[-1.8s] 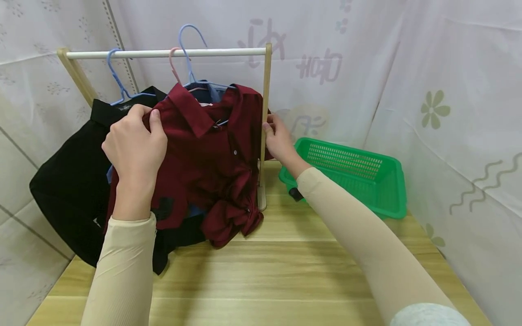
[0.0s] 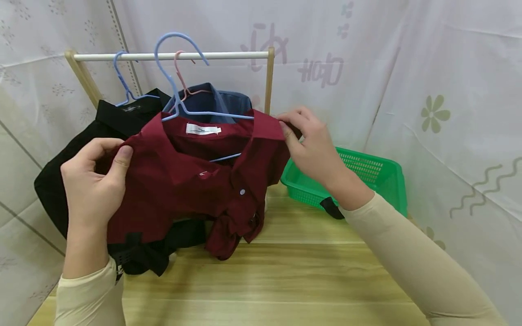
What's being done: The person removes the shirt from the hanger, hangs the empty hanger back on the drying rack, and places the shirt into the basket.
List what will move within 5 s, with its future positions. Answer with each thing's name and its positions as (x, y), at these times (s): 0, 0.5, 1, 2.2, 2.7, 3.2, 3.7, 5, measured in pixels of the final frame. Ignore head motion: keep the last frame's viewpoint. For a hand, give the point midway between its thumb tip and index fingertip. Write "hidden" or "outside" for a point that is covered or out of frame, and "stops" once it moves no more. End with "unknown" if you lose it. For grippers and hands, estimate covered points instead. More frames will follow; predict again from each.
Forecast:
dark red shirt: (198, 181) (227, 199) (238, 214) (245, 227) (243, 227) (243, 226) (242, 226) (249, 229)
light blue hanger: (181, 116) (235, 154) (253, 171) (261, 188) (261, 188) (264, 188) (263, 188) (271, 193)
left hand: (135, 146) (189, 168) (214, 185) (226, 198) (225, 199) (228, 198) (227, 198) (237, 205)
right hand: (287, 124) (318, 161) (329, 183) (322, 201) (314, 199) (306, 197) (302, 195) (297, 197)

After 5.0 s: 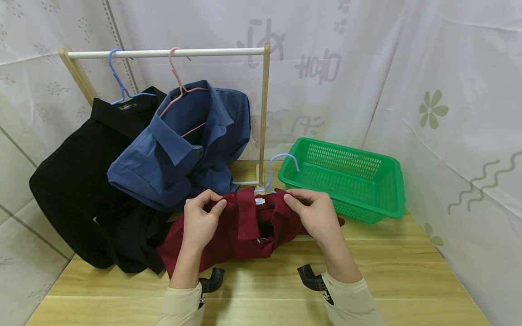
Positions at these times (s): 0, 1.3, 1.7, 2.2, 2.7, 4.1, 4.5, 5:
light blue hanger: (268, 190) (262, 188) (263, 190) (273, 195) (279, 193) (296, 191) (300, 192) (302, 195)
left hand: (234, 203) (224, 202) (227, 203) (237, 204) (240, 202) (213, 195) (206, 197) (202, 199)
right hand: (294, 195) (301, 195) (299, 192) (290, 191) (290, 198) (311, 192) (317, 192) (318, 197)

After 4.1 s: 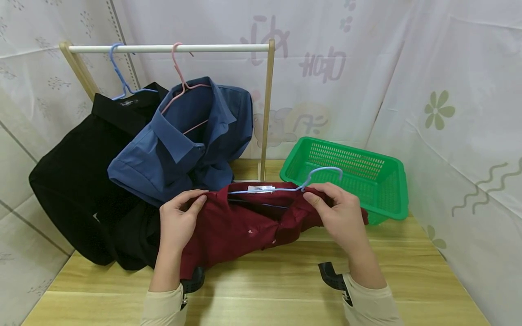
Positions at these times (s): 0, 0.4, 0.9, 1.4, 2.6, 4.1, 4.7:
dark red shirt: (247, 226) (244, 222) (243, 224) (246, 227) (245, 226) (259, 238) (258, 239)
light blue hanger: (299, 191) (303, 192) (305, 196) (310, 193) (296, 188) (272, 205) (268, 206)
left hand: (214, 193) (207, 195) (204, 197) (206, 200) (215, 189) (269, 208) (265, 208)
right hand: (314, 193) (320, 193) (321, 197) (329, 192) (316, 190) (292, 208) (289, 210)

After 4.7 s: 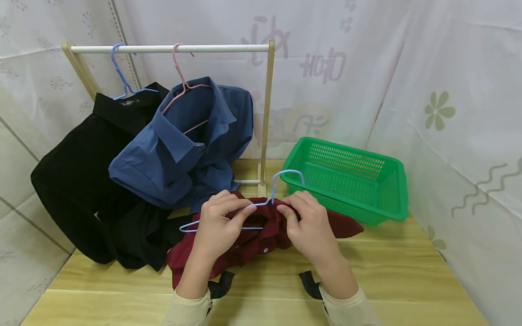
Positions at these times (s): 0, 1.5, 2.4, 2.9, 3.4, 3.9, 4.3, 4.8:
dark red shirt: (257, 238) (248, 240) (246, 240) (246, 240) (246, 241) (248, 241) stops
light blue hanger: (268, 206) (240, 204) (253, 193) (246, 191) (238, 190) (231, 188) (228, 187) (226, 187)
left hand: (264, 208) (231, 205) (219, 205) (213, 204) (206, 203) (199, 202) (197, 202) (195, 202)
right hand: (288, 209) (297, 212) (315, 204) (316, 203) (318, 204) (321, 201) (325, 200) (328, 201)

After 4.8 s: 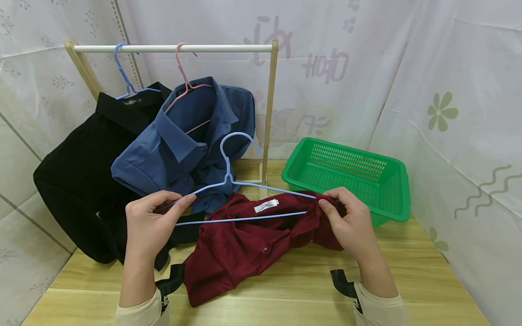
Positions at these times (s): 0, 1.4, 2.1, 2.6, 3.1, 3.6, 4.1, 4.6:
light blue hanger: (228, 187) (201, 165) (195, 163) (190, 157) (179, 143) (177, 131) (184, 114) (194, 109)
left hand: (197, 202) (170, 192) (164, 190) (157, 187) (145, 173) (140, 157) (149, 138) (158, 128)
right hand: (331, 201) (339, 200) (329, 201) (318, 179) (297, 148) (281, 122) (277, 118) (276, 118)

